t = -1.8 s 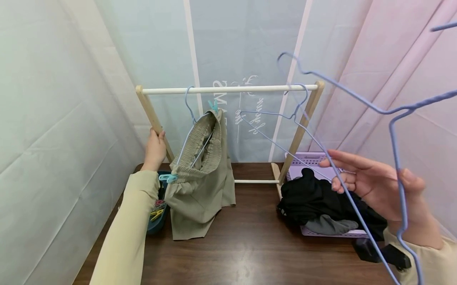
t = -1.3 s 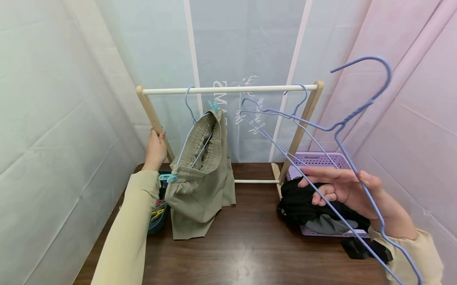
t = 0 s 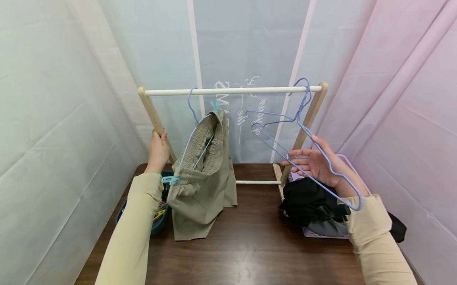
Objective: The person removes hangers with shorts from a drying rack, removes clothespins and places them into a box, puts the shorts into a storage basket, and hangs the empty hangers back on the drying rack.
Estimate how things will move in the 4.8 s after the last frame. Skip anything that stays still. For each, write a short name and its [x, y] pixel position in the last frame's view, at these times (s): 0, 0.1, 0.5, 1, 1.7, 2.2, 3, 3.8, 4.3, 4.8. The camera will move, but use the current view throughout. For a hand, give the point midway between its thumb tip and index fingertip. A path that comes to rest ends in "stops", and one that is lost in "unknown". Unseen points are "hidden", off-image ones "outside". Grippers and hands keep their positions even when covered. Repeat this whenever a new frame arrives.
blue wire hanger: [300, 146] [299, 146] [294, 147] [294, 147] [291, 147] [289, 144] [289, 139] stops
right hand: [305, 146] [304, 146] [299, 149] [300, 150] [299, 153] [294, 157] [273, 175] [219, 164] [195, 159] [192, 159]

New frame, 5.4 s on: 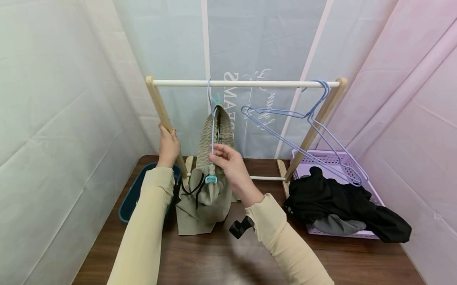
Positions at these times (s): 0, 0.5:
teal clothespin: [211, 180] [224, 175]

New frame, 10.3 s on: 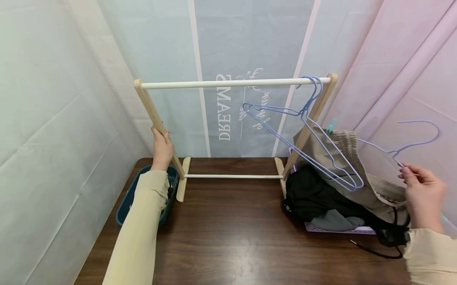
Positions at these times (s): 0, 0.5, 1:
blue wire hanger: [382, 164] [373, 170] [373, 171]
khaki shorts: [350, 171] [350, 181] [350, 183]
teal clothespin: [331, 127] [327, 134] [325, 137]
right hand: [409, 166] [395, 167] [395, 169]

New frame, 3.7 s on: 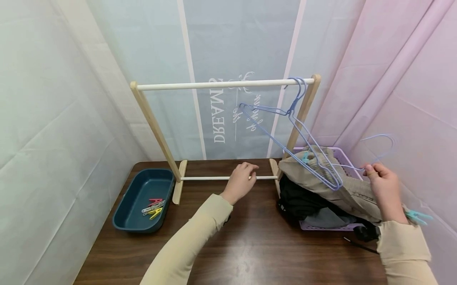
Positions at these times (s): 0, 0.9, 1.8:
blue wire hanger: [356, 177] [344, 179] [347, 179]
teal clothespin: [306, 159] [291, 176] [285, 173]
teal clothespin: [418, 217] [408, 213] [409, 215]
left hand: [261, 171] [300, 177] [288, 171]
right hand: [372, 169] [352, 175] [359, 177]

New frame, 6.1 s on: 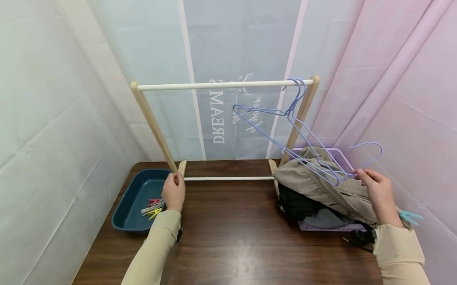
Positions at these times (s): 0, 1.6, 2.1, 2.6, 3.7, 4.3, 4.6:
blue wire hanger: [347, 178] [341, 177] [333, 178] [333, 178] [331, 173] [330, 169] [326, 170]
teal clothespin: [409, 217] [407, 211] [399, 203] [393, 197] [396, 192] [385, 181] [379, 177]
left hand: [181, 177] [288, 180] [283, 181] [278, 183] [276, 180] [285, 178] [313, 183]
right hand: [362, 171] [356, 173] [409, 174] [426, 199] [404, 202] [397, 189] [391, 183]

